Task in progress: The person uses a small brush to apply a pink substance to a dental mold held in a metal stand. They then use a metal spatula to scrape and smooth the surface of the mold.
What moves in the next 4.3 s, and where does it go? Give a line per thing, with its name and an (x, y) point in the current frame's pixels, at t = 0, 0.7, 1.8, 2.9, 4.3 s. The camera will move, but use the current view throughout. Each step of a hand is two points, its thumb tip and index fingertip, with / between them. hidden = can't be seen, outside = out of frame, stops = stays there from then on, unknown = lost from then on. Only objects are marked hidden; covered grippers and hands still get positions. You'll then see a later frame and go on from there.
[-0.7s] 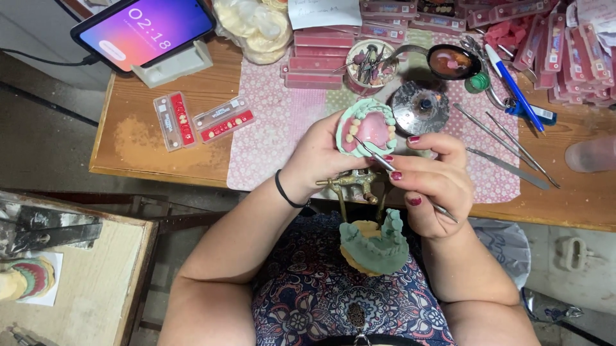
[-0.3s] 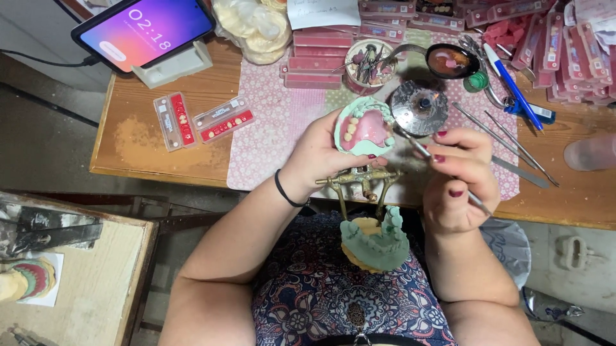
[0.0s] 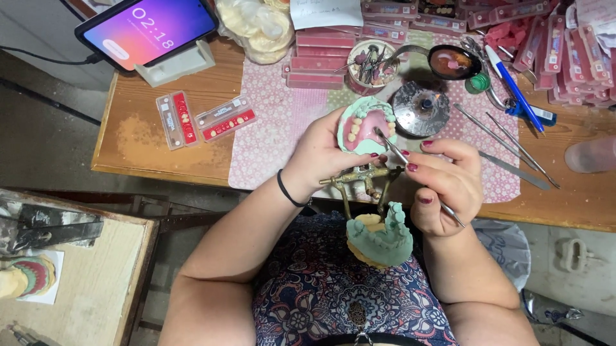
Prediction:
brass articulator with green dental molds: (368, 179) (365, 178) (367, 175) (364, 163) (243, 231)
slim metal wax spatula: (420, 178) (413, 185) (533, 116) (506, 151) (449, 224)
left hand: (380, 156)/(374, 114) (382, 153)/(373, 105) (379, 156)/(371, 111) (370, 140)/(358, 102) (254, 291)/(219, 192)
right hand: (421, 196)/(405, 170) (414, 207)/(400, 179) (518, 111)/(514, 102) (484, 142)/(480, 129) (258, 275)/(259, 219)

